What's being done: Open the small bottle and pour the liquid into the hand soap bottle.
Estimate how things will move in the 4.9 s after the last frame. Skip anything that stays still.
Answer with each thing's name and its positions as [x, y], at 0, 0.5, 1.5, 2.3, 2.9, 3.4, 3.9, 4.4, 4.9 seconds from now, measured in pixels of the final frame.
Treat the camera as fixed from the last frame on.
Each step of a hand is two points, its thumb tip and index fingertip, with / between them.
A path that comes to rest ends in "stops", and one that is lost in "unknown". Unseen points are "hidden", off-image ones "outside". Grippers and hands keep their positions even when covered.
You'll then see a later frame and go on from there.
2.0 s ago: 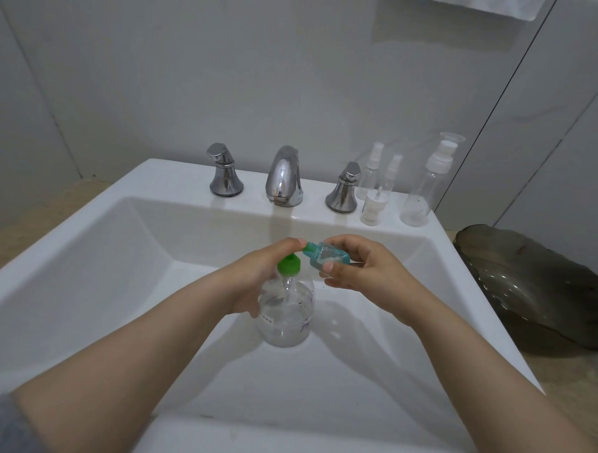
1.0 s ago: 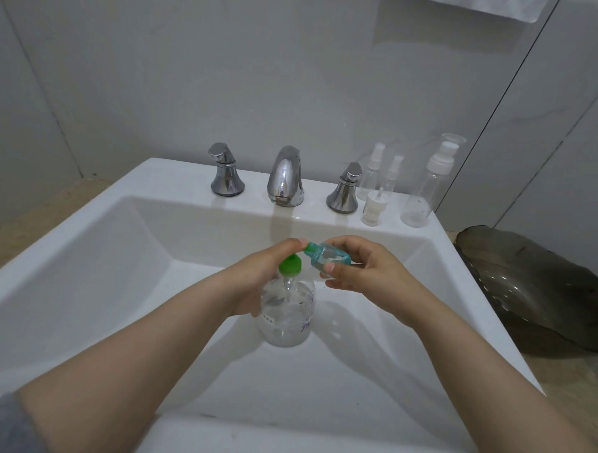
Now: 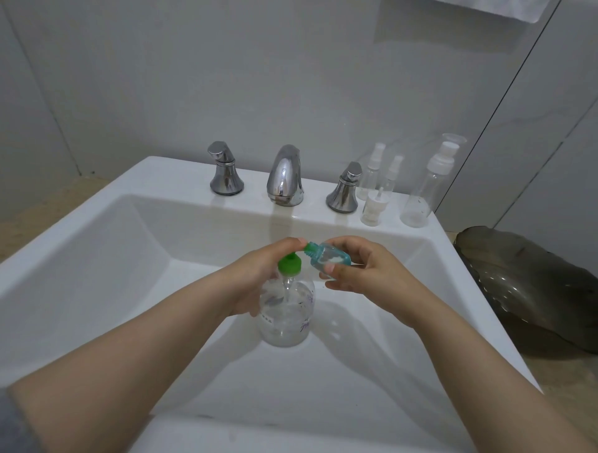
left hand: [313, 243]/[304, 257] [306, 232]/[300, 251] [309, 234]/[300, 250] [311, 240]/[302, 257] [315, 241]/[303, 255] [307, 237]/[301, 254] [310, 243]/[303, 256] [309, 238]/[302, 257] [315, 241]/[304, 256]

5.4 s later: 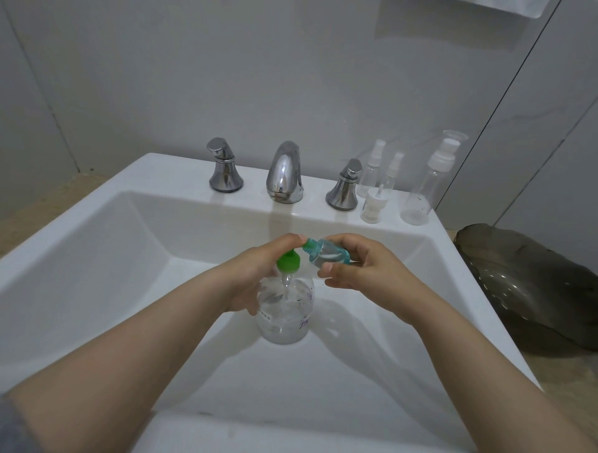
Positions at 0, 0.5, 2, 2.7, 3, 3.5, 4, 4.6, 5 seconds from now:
small blue bottle: [331, 254] [332, 251] [326, 260] [323, 263] stops
right hand: [322, 266]/[316, 247] [325, 264]/[318, 244] [321, 270]/[313, 256] [319, 270]/[311, 256] [319, 272]/[310, 259] [321, 267]/[311, 250] stops

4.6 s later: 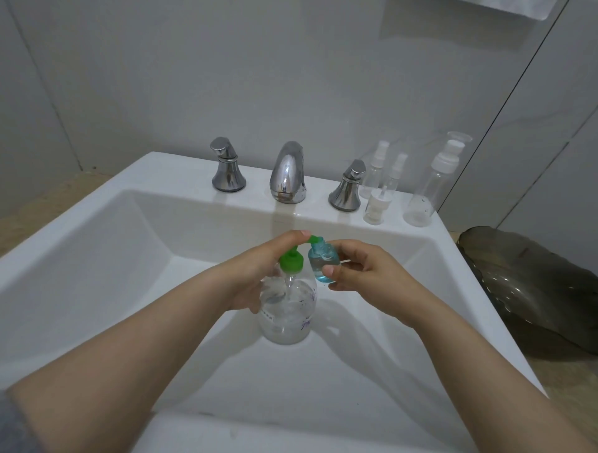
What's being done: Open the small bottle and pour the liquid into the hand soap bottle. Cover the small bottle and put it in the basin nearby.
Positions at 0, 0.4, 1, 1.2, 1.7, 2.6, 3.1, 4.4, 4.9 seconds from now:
small blue bottle: [324, 260] [324, 264] [323, 259] [323, 262] [328, 262] [456, 209] [465, 207] [394, 218] [394, 221]
white pump cap with clear cover: [376, 207] [376, 207] [376, 207] [376, 207] [376, 207] [376, 207] [377, 202] [349, 192] [369, 188]
clear soap bottle with green pump: [288, 302] [288, 301] [288, 301] [288, 301] [287, 300] [314, 304] stops
left hand: [317, 233]/[307, 251] [312, 243]/[306, 257] [316, 238]/[308, 254] [314, 240]/[308, 257] [312, 233]/[303, 253] [360, 236]/[352, 201] [385, 214]/[368, 209] [370, 201]/[376, 186] [379, 206]/[388, 178]
right hand: [324, 268]/[313, 252] [325, 274]/[313, 255] [324, 269]/[313, 250] [323, 270]/[313, 251] [327, 270]/[318, 254] [445, 212]/[461, 197] [456, 206]/[465, 194] [392, 227]/[395, 207] [394, 226]/[392, 203]

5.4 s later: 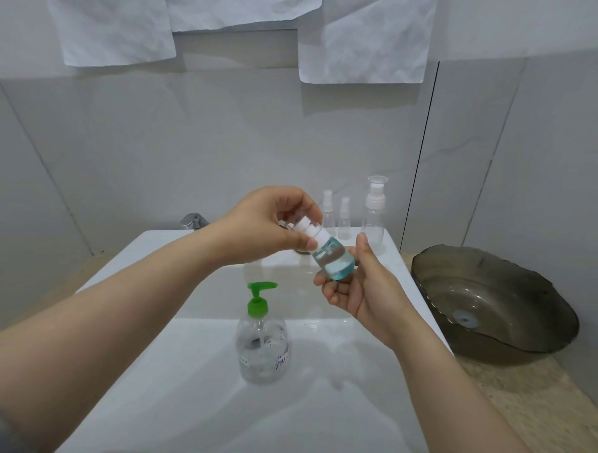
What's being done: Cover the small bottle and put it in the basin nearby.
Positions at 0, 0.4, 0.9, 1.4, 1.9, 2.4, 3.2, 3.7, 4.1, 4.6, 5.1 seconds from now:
small blue bottle: [335, 259] [336, 254] [326, 250] [329, 257] [319, 250] [321, 252] [322, 254] [326, 279] [432, 277] [470, 311] [477, 309]
white pump cap with clear cover: [309, 232] [312, 227] [301, 227] [304, 233] [294, 228] [297, 230] [299, 232] [313, 250] [445, 244] [480, 285] [487, 285]
left hand: [313, 247]/[318, 225] [313, 242]/[316, 221] [305, 242]/[308, 223] [307, 246]/[309, 225] [298, 240]/[300, 222] [300, 241]/[303, 223] [305, 242]/[308, 222] [297, 235]/[306, 217] [355, 291]/[354, 271] [367, 321]/[372, 309] [359, 313]/[364, 300]
right hand: [353, 232]/[316, 253] [351, 232]/[316, 272] [332, 238]/[322, 249] [362, 230]/[310, 282] [347, 232]/[315, 261] [324, 250]/[322, 243] [332, 249]/[317, 254] [324, 287]/[324, 259] [423, 276]/[438, 250] [466, 309]/[477, 299] [471, 306]/[491, 294]

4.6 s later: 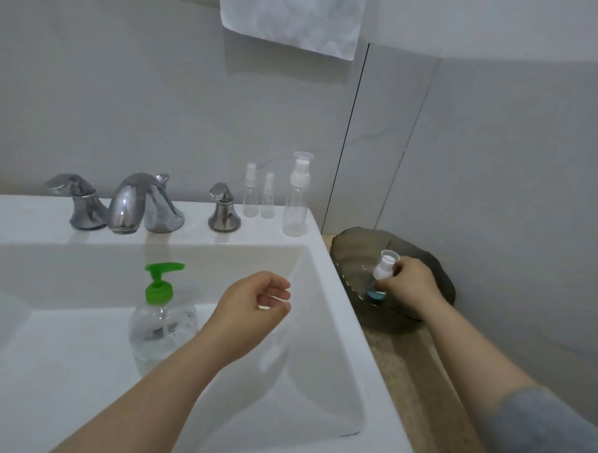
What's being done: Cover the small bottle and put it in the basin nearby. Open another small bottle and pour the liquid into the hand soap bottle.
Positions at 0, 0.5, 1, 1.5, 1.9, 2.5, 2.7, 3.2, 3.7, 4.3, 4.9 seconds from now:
tall clear bottle with white pump: [297, 194] [297, 194] [297, 194] [294, 197] [267, 234] [236, 275] [234, 277] [233, 274] [231, 272] [235, 275] [229, 270]
left hand: [285, 302]/[290, 290] [277, 294]/[282, 281] [258, 273]/[262, 259] [249, 256]/[251, 241] [231, 227]/[226, 215] [222, 268]/[223, 230] [231, 267]/[224, 227] [235, 255]/[221, 231] [227, 245]/[215, 236] stops
right hand: [374, 286]/[384, 277] [379, 283]/[395, 272] [313, 225]/[324, 212] [290, 209]/[303, 196] [278, 259]/[277, 246] [256, 289]/[244, 267] [260, 286]/[246, 268] [259, 288]/[250, 264] [257, 277]/[259, 266] [271, 251]/[248, 286] [254, 295]/[258, 274]

